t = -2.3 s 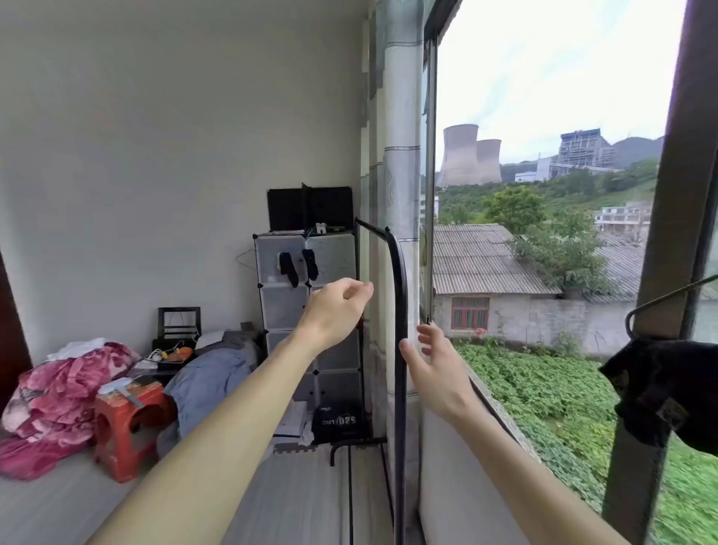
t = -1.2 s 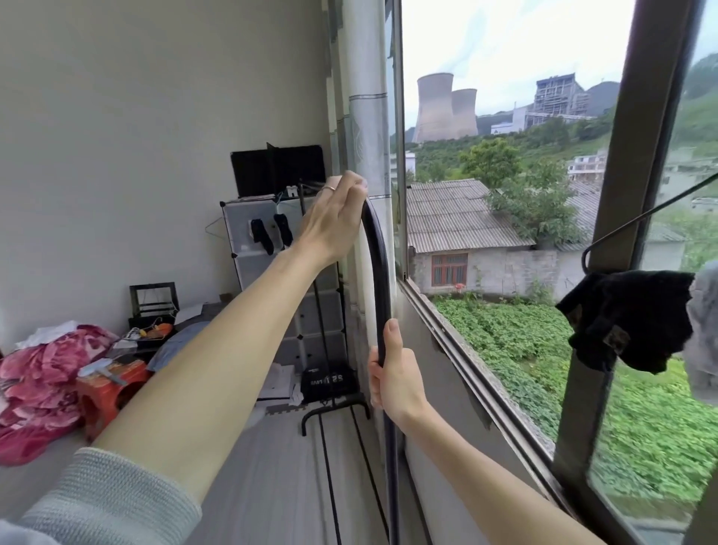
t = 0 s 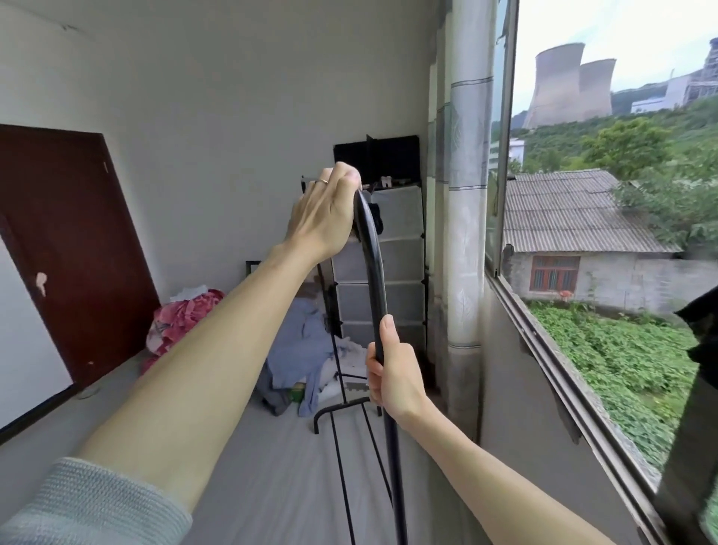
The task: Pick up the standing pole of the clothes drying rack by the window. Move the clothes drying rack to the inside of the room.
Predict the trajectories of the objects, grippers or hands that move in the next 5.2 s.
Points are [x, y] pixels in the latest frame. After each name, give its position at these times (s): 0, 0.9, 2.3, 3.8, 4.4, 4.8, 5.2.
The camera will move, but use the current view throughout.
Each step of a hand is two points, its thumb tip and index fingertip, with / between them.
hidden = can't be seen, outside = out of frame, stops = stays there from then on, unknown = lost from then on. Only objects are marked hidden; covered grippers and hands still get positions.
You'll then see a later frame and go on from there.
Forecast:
black metal clothes drying rack: [378, 306] [256, 312] [141, 274] [83, 254] [75, 248] [75, 242] [74, 238]
left hand: [346, 177]/[355, 193] [214, 194]/[228, 208] [116, 208]/[115, 201] [49, 208]/[46, 205] [43, 207]/[38, 205] [45, 206]/[44, 207] [43, 206]/[48, 210]
right hand: [378, 317]/[392, 364] [257, 325]/[274, 371] [144, 283]/[163, 315] [83, 261]/[99, 283] [74, 255]/[89, 274] [74, 247]/[88, 266] [75, 243]/[84, 261]

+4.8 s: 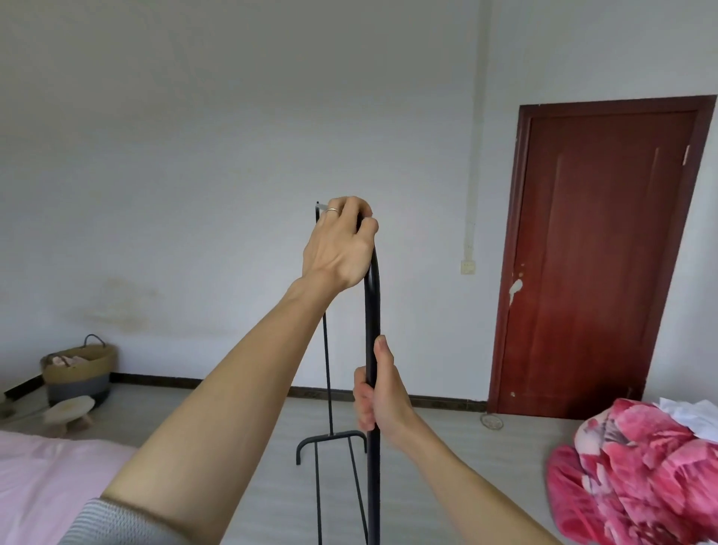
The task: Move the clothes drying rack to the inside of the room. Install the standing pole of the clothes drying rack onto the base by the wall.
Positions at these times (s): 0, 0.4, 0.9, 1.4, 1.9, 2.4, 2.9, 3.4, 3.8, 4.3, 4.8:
black metal clothes drying rack: [372, 324] [418, 300] [430, 277] [465, 258] [491, 245] [488, 237] [474, 234] [456, 229] [450, 228] stops
left hand: [363, 219]/[373, 220] [406, 217]/[415, 225] [422, 213]/[421, 219] [468, 213]/[457, 207] [495, 218]/[479, 205] [492, 214]/[475, 205] [477, 212]/[464, 204] [459, 210]/[446, 203] [452, 210]/[440, 202] [454, 210]/[442, 202] [440, 220]/[433, 213]
right hand: [373, 335]/[378, 389] [419, 310]/[421, 354] [430, 282]/[434, 316] [466, 260]/[467, 285] [491, 247]/[490, 267] [490, 238]/[486, 256] [475, 232]/[473, 247] [456, 229]/[455, 242] [450, 227]/[449, 241] stops

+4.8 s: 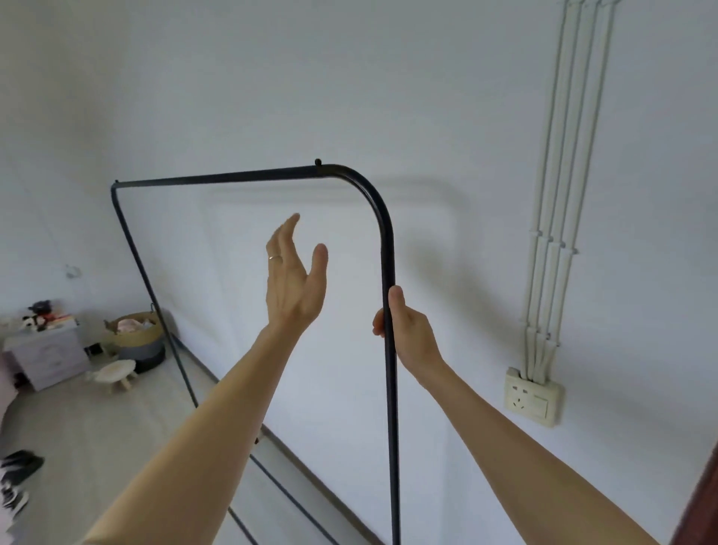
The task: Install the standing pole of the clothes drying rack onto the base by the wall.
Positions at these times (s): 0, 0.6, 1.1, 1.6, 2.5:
black metal clothes drying rack: [388, 281] [380, 309] [384, 350] [420, 360] [384, 354]
left hand: [319, 244]/[297, 215] [401, 425]/[395, 429] [403, 411]/[392, 432] [431, 412]/[416, 425] [402, 426]/[395, 427]
right hand: [395, 286]/[376, 331] [386, 282]/[361, 307] [380, 247]/[396, 296] [419, 235]/[432, 283] [376, 266]/[373, 301]

